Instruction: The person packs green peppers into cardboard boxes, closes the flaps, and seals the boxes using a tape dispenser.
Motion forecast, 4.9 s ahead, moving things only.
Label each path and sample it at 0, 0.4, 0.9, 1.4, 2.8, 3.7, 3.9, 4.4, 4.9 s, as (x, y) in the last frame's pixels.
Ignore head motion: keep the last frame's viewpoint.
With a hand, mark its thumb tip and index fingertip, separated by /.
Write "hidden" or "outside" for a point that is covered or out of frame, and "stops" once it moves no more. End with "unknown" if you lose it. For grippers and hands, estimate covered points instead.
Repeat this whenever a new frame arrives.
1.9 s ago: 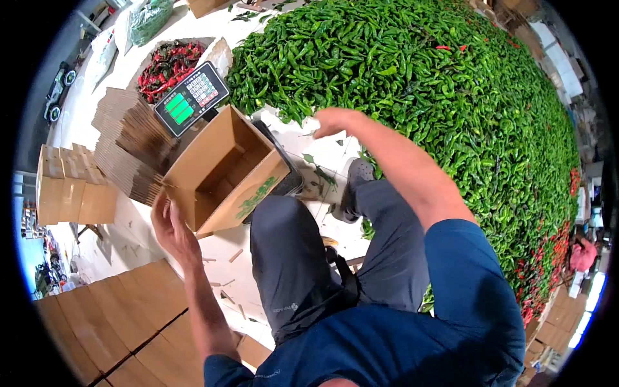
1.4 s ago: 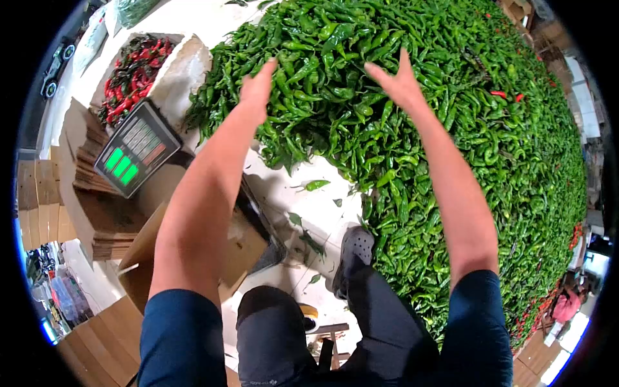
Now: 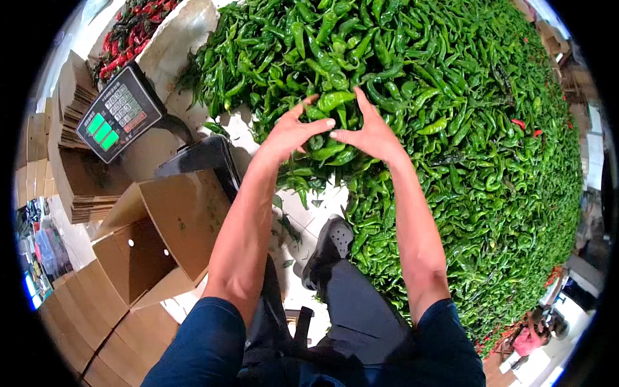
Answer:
bunch of green peppers: (334, 121) (365, 191) (98, 373) (136, 297) hidden hidden hidden hidden hidden
bunch of green peppers: hidden hidden hidden hidden (331, 73) (395, 108) (397, 141) (82, 301) (81, 292)
left hand: (335, 124)/(314, 99) (377, 199)/(375, 168) (112, 378)/(76, 303) (117, 292)/(106, 254) (320, 52)/(292, 37) (407, 139)/(371, 87) (405, 231)/(397, 119) (114, 315)/(57, 275) (78, 285)/(72, 274)
right hand: (333, 138)/(359, 88) (374, 208)/(383, 155) (124, 368)/(41, 283) (200, 223)/(210, 163) (338, 75)/(380, 43) (389, 161)/(425, 93) (374, 257)/(465, 80) (113, 318)/(50, 287) (96, 304)/(63, 270)

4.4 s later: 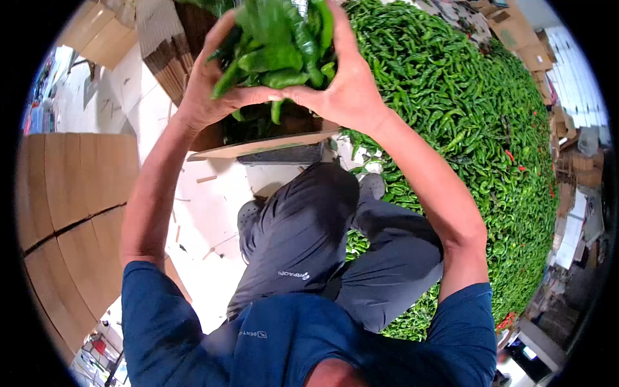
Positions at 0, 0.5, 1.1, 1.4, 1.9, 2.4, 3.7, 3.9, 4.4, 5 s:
bunch of green peppers: (274, 50) (303, 42) hidden hidden hidden hidden hidden hidden hidden hidden
bunch of green peppers: hidden hidden hidden hidden hidden hidden (413, 124) (425, 127) (477, 90) hidden
left hand: (274, 97)/(246, 15) (167, 78)/(169, 64) (361, 205)/(374, 182) (389, 119)/(375, 122) (375, 114)/(346, 118) (388, 110)/(358, 101) (416, 132)/(406, 114) (426, 140)/(417, 119) (475, 122)/(465, 62) (282, 113)/(281, 103)
right hand: (290, 91)/(330, 2) (296, 65)/(285, 17) (418, 105)/(431, 96) (438, 127)/(461, 123) (425, 118)/(449, 113) (424, 119)/(438, 116) (419, 130)/(423, 129) (428, 137)/(429, 138) (489, 108)/(493, 88) (393, 60)/(397, 40)

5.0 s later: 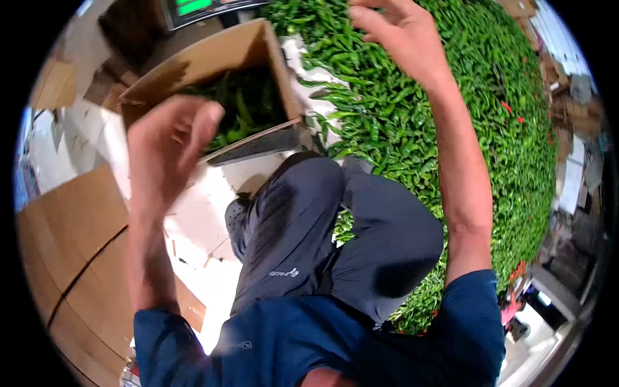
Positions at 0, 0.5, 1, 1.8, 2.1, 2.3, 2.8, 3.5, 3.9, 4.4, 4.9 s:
bunch of green peppers: hidden hidden (382, 120) (390, 115) (392, 114) (396, 118) (472, 52) (187, 119) hidden hidden hidden
left hand: (215, 123)/(214, 109) (353, 94)/(329, 75) (383, 115)/(367, 102) (398, 116)/(379, 104) (403, 116)/(379, 105) (403, 123)/(388, 107) (472, 124)/(444, 2) (159, 122)/(160, 96) (238, 207)/(246, 196) (284, 192)/(291, 183) (333, 148)/(327, 117)
right hand: (352, 15)/outside (398, 119)/(428, 118) (386, 127)/(413, 113) (392, 122)/(406, 100) (398, 117)/(403, 100) (404, 126)/(408, 104) (469, 94)/(509, 22) (268, 100)/(225, 69) (287, 57)/(271, 22) (368, 167)/(370, 129) (366, 160)/(374, 124)

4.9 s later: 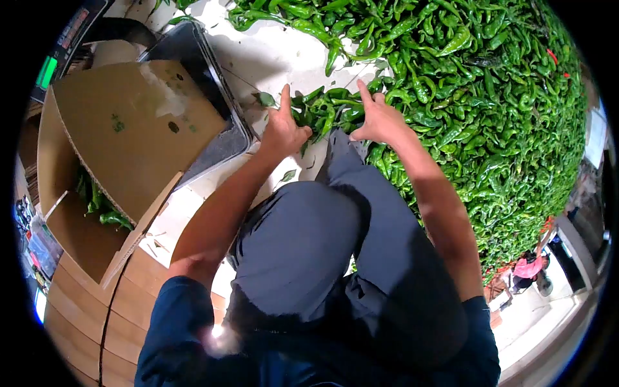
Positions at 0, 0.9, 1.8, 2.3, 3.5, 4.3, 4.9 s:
bunch of green peppers: (327, 110) (331, 96) (378, 270) (49, 254) hidden hidden hidden
left hand: (305, 132)/(286, 88) (337, 118)/(317, 89) (367, 332)/(331, 216) (62, 287)/(45, 253) unknown
right hand: (356, 141)/(363, 82) (347, 120)/(350, 85) (382, 278)/(475, 148) unknown

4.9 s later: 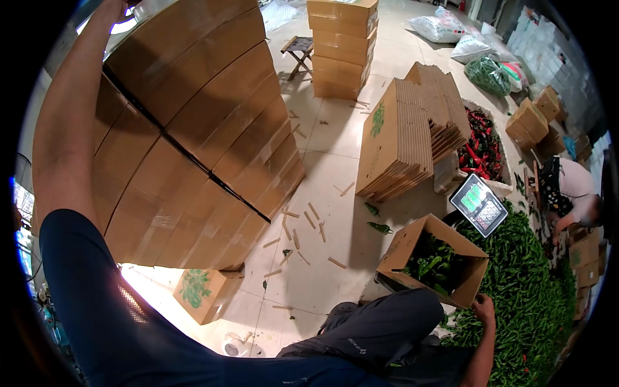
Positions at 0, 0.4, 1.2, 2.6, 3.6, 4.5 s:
left hand: outside outside (476, 340)/(483, 337) (492, 249)/(489, 236) (493, 294)/(490, 278) (487, 315)/(487, 310)
right hand: (472, 302)/(477, 296) (469, 300)/(472, 296) (463, 324)/(474, 310) (489, 303)/(501, 310) (495, 298)/(498, 304) (484, 322)/(489, 321)

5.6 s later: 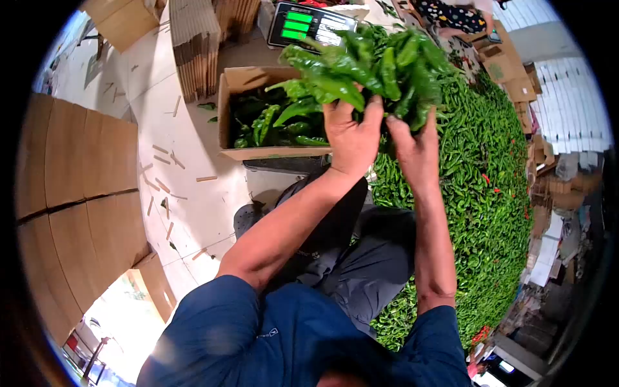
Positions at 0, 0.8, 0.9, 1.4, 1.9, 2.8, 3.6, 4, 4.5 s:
bunch of green peppers: (368, 73) (288, 96) (287, 98) (294, 96) (289, 103) stops
small green pepper: hidden hidden hidden hidden (277, 96) (266, 91) (207, 206) (190, 229) (201, 236)
left hand: (376, 104)/(367, 89) (289, 115)/(282, 104) (289, 119)/(281, 111) (268, 108)/(258, 102) (289, 108)/(282, 98) (268, 83)/(275, 82) (214, 205)/(215, 196) (200, 224)/(201, 219) (210, 232)/(211, 229)
right hand: (391, 119)/(418, 87) (309, 135)/(320, 88) (309, 136)/(318, 88) (313, 134)/(321, 94) (313, 135)/(317, 95) (316, 135)/(320, 106) (349, 72)/(347, 65) (345, 67)/(343, 64) (333, 112)/(340, 104)

